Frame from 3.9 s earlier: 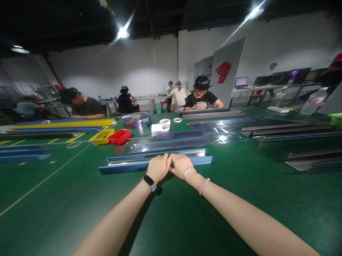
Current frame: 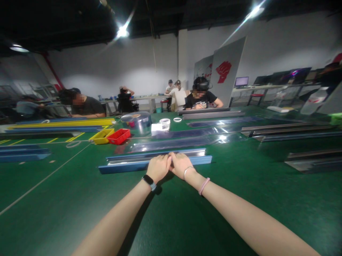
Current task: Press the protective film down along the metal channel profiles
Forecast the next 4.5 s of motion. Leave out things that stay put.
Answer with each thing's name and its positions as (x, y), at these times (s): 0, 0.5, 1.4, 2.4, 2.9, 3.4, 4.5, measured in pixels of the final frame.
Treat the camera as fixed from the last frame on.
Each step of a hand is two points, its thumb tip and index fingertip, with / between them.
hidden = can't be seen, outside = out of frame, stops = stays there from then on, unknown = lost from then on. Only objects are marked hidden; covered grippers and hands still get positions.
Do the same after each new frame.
blue metal channel profile with protective film: (156, 161) (154, 162) (153, 161) (151, 162) (150, 161) stops
right hand: (169, 164)/(171, 157) (169, 163)/(173, 157) (168, 164)/(175, 160) (168, 165)/(177, 161) (169, 164)/(177, 158) (170, 164)/(176, 159) (168, 165)/(176, 161)

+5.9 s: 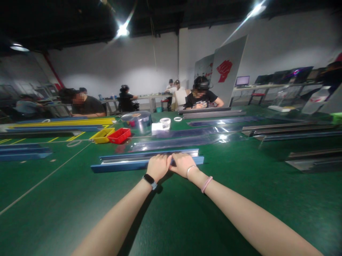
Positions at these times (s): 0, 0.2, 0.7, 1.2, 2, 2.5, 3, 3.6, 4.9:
right hand: (170, 166)/(175, 160) (170, 163)/(175, 159) (169, 164)/(175, 158) (170, 165)/(175, 159) (170, 163)/(176, 158) (173, 157)/(177, 159) (173, 157)/(176, 157) (175, 155)/(176, 156) (171, 159)/(174, 161)

